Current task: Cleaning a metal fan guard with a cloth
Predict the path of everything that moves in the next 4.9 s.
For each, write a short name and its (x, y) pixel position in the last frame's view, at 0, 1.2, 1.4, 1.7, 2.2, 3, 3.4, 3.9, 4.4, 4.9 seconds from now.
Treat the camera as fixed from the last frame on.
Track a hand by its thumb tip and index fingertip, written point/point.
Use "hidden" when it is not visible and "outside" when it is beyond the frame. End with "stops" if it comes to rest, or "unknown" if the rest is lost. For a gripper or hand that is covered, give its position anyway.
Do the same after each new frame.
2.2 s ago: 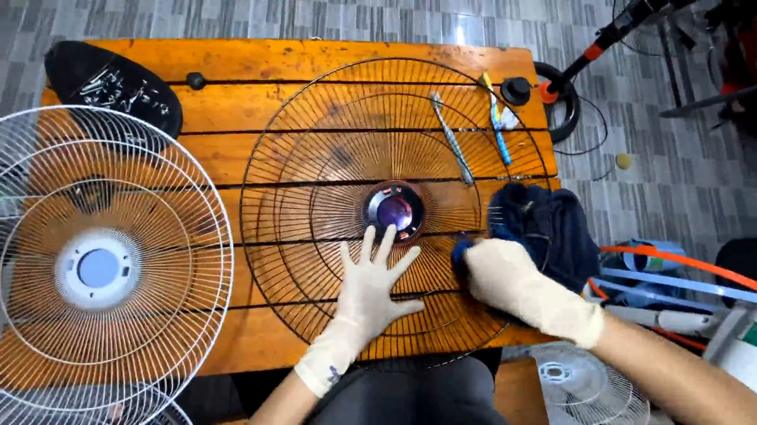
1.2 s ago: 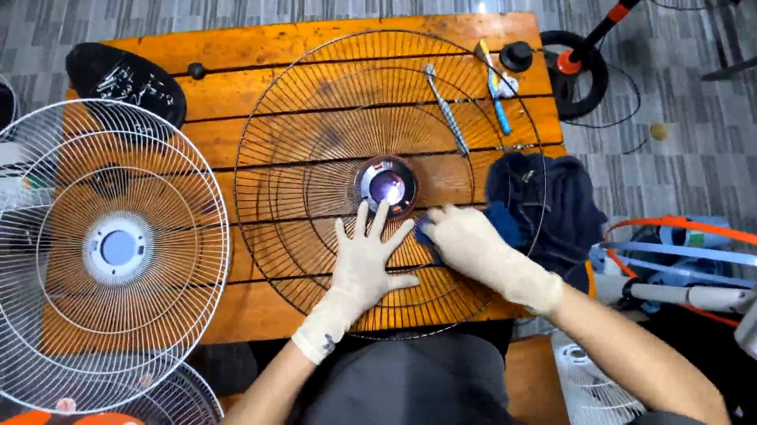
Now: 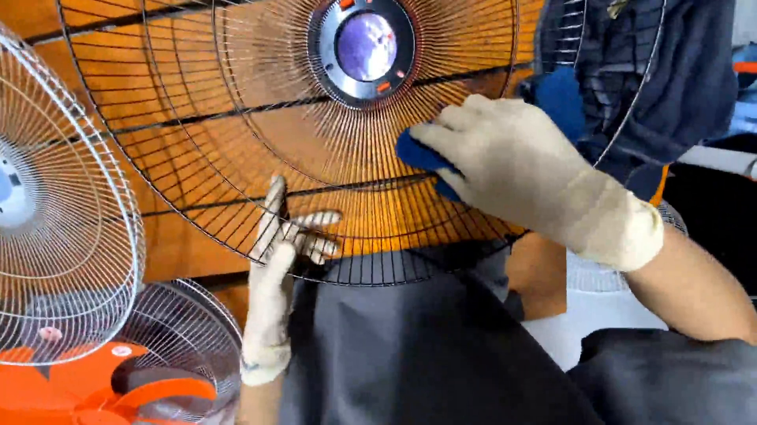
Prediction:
black wire fan guard: (365, 47) (363, 41) (360, 41) (363, 41) (357, 43) (368, 38) (380, 44) (361, 38) (352, 62) (358, 59)
blue cleaning cloth: (491, 130) (486, 142) (459, 138) (451, 136) (434, 169) (345, 147) (415, 184) (440, 20) (470, 61) (470, 61)
left hand: (288, 244)/(271, 202) (310, 244)/(299, 207) (313, 247)/(301, 210) (315, 247)/(290, 195) (309, 243)/(293, 199) (305, 239)/(300, 231) (313, 239)/(301, 202) (314, 225)/(313, 210) (310, 231)/(303, 185) (264, 266)/(251, 286)
right hand: (439, 170)/(419, 135) (414, 166)/(401, 174) (389, 137)/(376, 143) (377, 135)/(378, 135) (370, 188)/(354, 177) (334, 145)/(315, 118) (428, 197)/(407, 158) (425, 99)/(433, 5) (602, 78)/(689, 5) (633, 83)/outside

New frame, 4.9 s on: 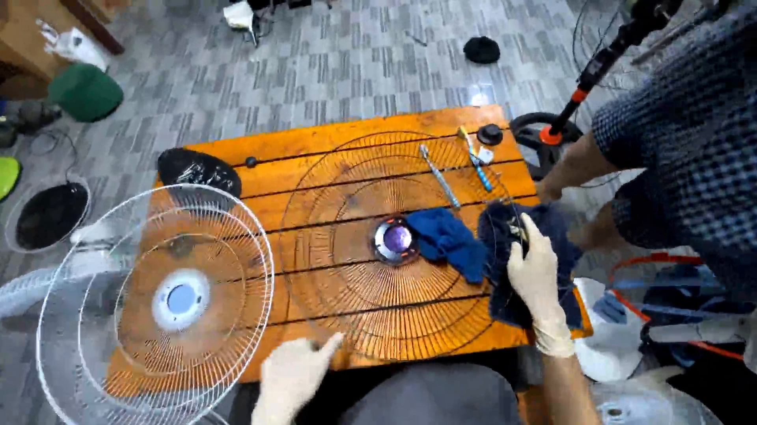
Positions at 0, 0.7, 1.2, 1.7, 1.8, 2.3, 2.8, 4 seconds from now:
blue cleaning cloth: (448, 242) (448, 242) (396, 201) (363, 201) (362, 198) (385, 222) (410, 292) (343, 304)
left hand: (342, 332)/(322, 363) (473, 265)/(466, 212) (398, 203)/(405, 182) (368, 209)/(373, 201) (367, 202)/(373, 192) (377, 219)/(388, 210) (403, 289)/(413, 269) (347, 319)/(344, 305)
right hand: (518, 245)/(523, 214) (508, 245)/(530, 211) (506, 262)/(533, 225) (421, 355)/(396, 339) (426, 357)/(399, 340) (426, 358)/(397, 343) (420, 320)/(435, 310) (335, 308)/(324, 280)

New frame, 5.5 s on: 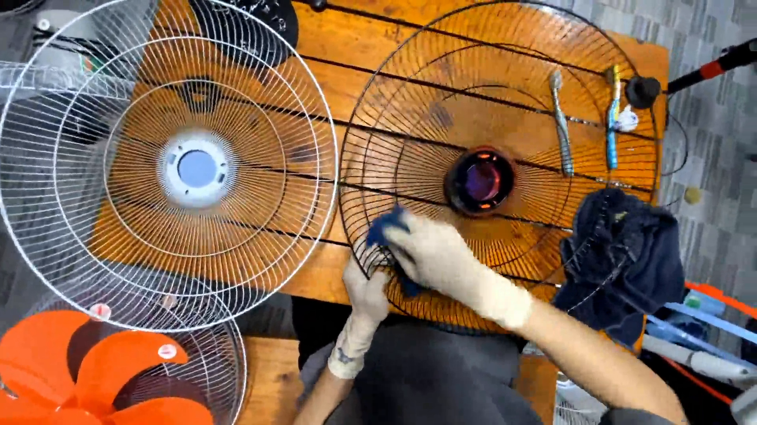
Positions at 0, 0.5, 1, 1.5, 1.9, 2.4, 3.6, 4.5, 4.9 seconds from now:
black wire fan guard: (481, 181) (486, 179) (489, 178) (496, 176) (490, 172) (490, 173) (493, 179) (497, 175) (499, 175)
blue cleaning cloth: (394, 242) (396, 241) (461, 271) (488, 276) (454, 239) (442, 243) (406, 229) (422, 235) (405, 188)
right hand: (391, 244)/(388, 238) (385, 237)/(386, 213) (438, 278)/(432, 271) (490, 294)/(489, 289) (445, 252)/(439, 244) (433, 254)/(432, 228) (397, 193)/(404, 179) (407, 229)/(416, 219) (407, 129)/(421, 124)

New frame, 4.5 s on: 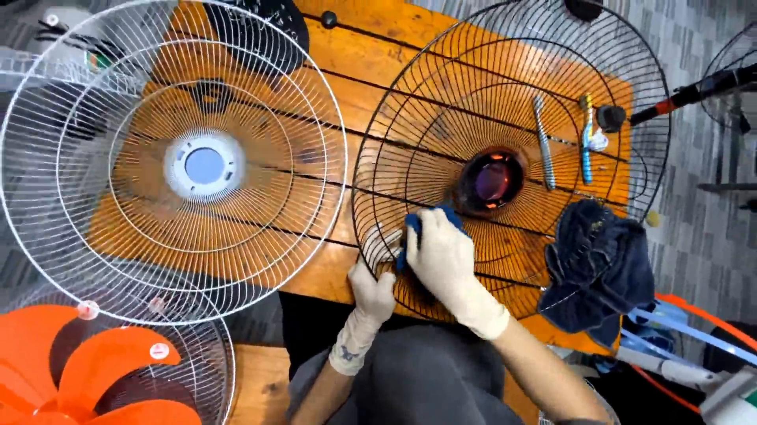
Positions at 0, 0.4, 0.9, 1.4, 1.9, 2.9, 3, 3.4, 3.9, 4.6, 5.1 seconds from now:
black wire fan guard: (492, 181) (495, 180) (482, 181) (480, 170) (484, 173) (492, 191) stops
blue cleaning cloth: (423, 234) (411, 188) (520, 260) (555, 200) (524, 136) (408, 213) (431, 214) (422, 221) (441, 206) (436, 203) (422, 200)
right hand: (408, 229)/(418, 218) (415, 134)/(429, 130) (510, 267)/(516, 267) (578, 139)/(585, 140) (454, 101)/(458, 95) (411, 254)/(389, 242) (435, 241)/(420, 229) (401, 258)/(389, 242) (418, 239)/(406, 218) (416, 234)/(398, 212) (391, 239)/(375, 211)

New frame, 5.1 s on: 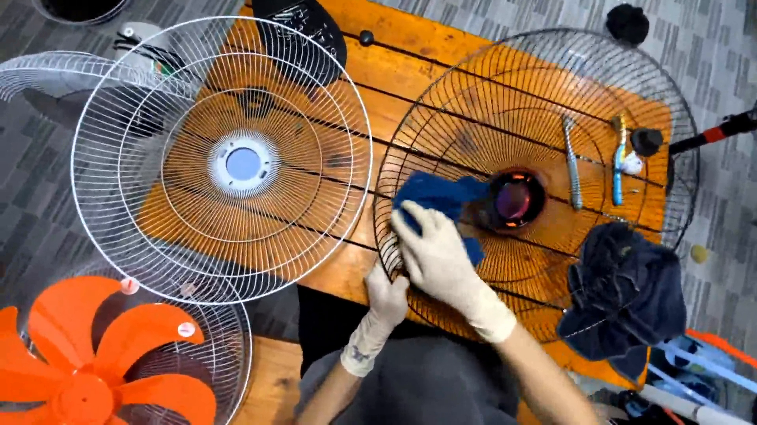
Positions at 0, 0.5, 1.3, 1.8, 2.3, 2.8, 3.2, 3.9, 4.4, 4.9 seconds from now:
blue cleaning cloth: (438, 207) (447, 201) (442, 193) (449, 189) (453, 189) (445, 182) (454, 183) (455, 179) (448, 184) (443, 195)
right hand: (405, 243)/(392, 215) (427, 233)/(419, 205) (404, 226)/(409, 187) (390, 219)/(403, 172) (412, 212)/(431, 172) (395, 198)/(418, 155) (408, 200)/(439, 161) (386, 192)/(413, 150) (394, 216)/(400, 185) (400, 239)/(395, 214)

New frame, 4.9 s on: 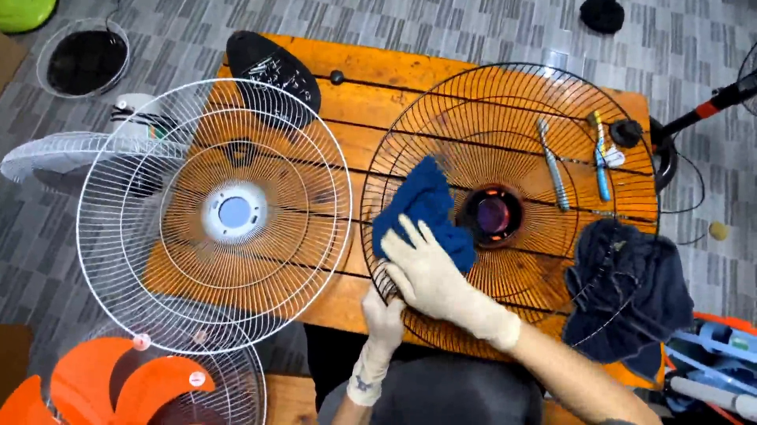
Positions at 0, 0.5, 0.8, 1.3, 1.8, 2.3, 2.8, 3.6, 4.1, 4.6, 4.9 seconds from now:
blue cleaning cloth: (423, 218) (451, 266) (448, 258) (460, 157) (444, 252) (548, 269) (590, 176) (412, 215) (518, 290) (486, 273) (478, 274)
left hand: (398, 298)/(390, 263) (400, 299)/(399, 270) (400, 299)/(400, 267) (401, 299)/(399, 276) (401, 300)/(399, 275) (400, 300)/(394, 276) (402, 301)/(399, 283) (399, 298)/(391, 264) (396, 299)/(396, 277) stops
right hand: (387, 266)/(381, 242) (428, 330)/(411, 303) (402, 287)/(393, 259) (429, 127)/(455, 100) (432, 331)/(419, 303) (578, 311)/(592, 297) (608, 197)/(619, 155) (392, 273)/(395, 252) (556, 327)/(568, 327) (449, 314)/(451, 285) (436, 338)/(435, 299)

